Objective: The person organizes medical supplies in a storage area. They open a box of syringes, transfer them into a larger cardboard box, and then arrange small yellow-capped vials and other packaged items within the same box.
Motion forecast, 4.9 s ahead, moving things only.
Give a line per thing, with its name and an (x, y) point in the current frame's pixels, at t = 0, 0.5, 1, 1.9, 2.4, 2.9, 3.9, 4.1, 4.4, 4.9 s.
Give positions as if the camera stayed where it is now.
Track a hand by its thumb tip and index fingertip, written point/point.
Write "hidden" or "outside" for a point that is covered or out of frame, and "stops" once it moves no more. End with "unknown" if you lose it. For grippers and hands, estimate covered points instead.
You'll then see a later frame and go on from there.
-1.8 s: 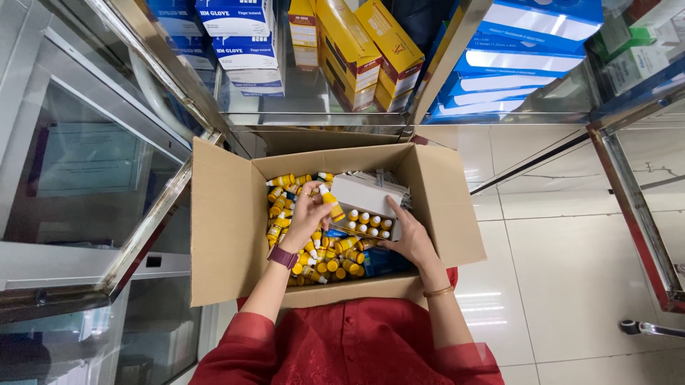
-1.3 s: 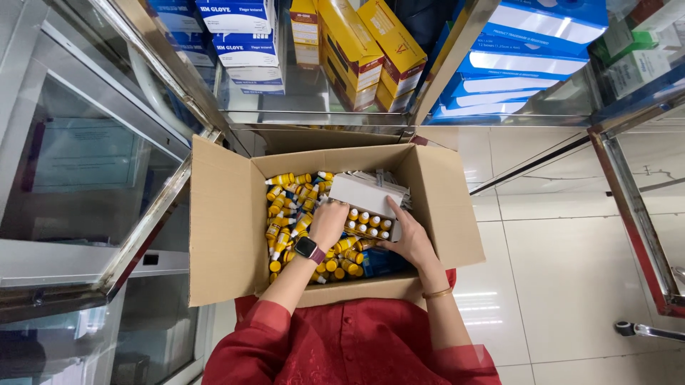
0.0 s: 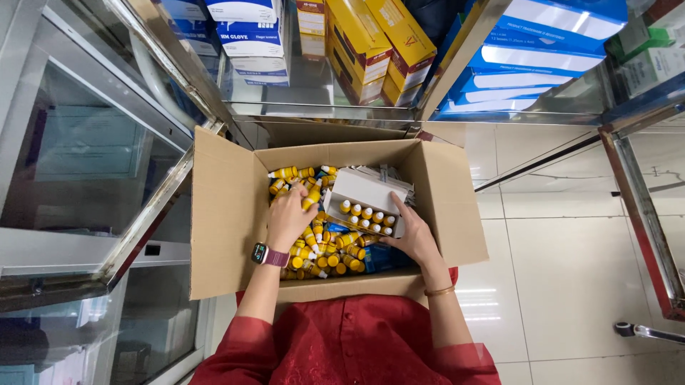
yellow vial with white cap: (310, 199) hidden hidden (342, 216) stops
yellow vial with white cap: hidden hidden hidden (292, 209) (331, 203) hidden hidden hidden hidden (331, 212)
left hand: (313, 206)/(304, 197) (336, 216)/(340, 213) (342, 205)/(343, 206) (292, 207)/(289, 203) (335, 202)/(338, 198) (341, 202)/(342, 199) (342, 225)/(343, 211) (334, 209)/(333, 198) (325, 207)/(332, 201) (331, 204)/(327, 195)
right hand: (382, 242)/(394, 192) (382, 242)/(393, 191) (381, 242)/(392, 192) (382, 242)/(392, 191) (382, 242)/(393, 192) (382, 242)/(393, 192) (382, 243)/(394, 194) (382, 243)/(393, 193) (382, 242)/(394, 193) (403, 223)/(403, 197)

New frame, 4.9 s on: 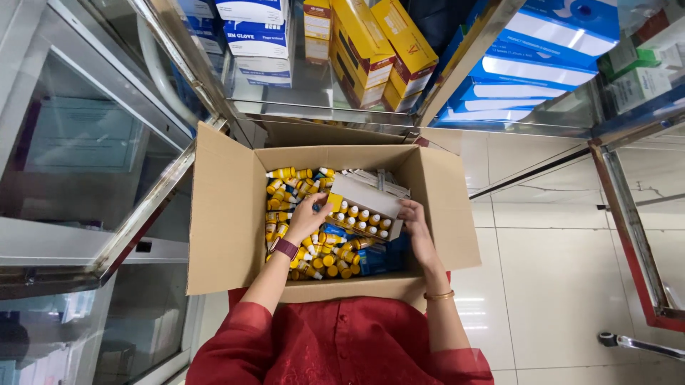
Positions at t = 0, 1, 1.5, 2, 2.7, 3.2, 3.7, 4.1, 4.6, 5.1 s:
yellow vial carton: (364, 212) (358, 218) (357, 217) (356, 217) (360, 202) (265, 72) (263, 55) (257, 48) (268, 52) (264, 67)
left hand: (330, 205)/(327, 197) (331, 218)/(335, 196) (337, 218)/(337, 201) (337, 216)/(334, 204) (338, 216)/(344, 187) (280, 94)/(264, 67) (275, 79)/(265, 44) (269, 69)/(256, 39) (278, 75)/(274, 46) (341, 58)/(333, 20)
right hand: (401, 228)/(402, 203) (375, 237)/(371, 212) (377, 236)/(368, 212) (371, 250)/(366, 217) (388, 225)/(405, 195) (395, 224)/(400, 206) (391, 229)/(394, 214) (391, 228)/(393, 217) stops

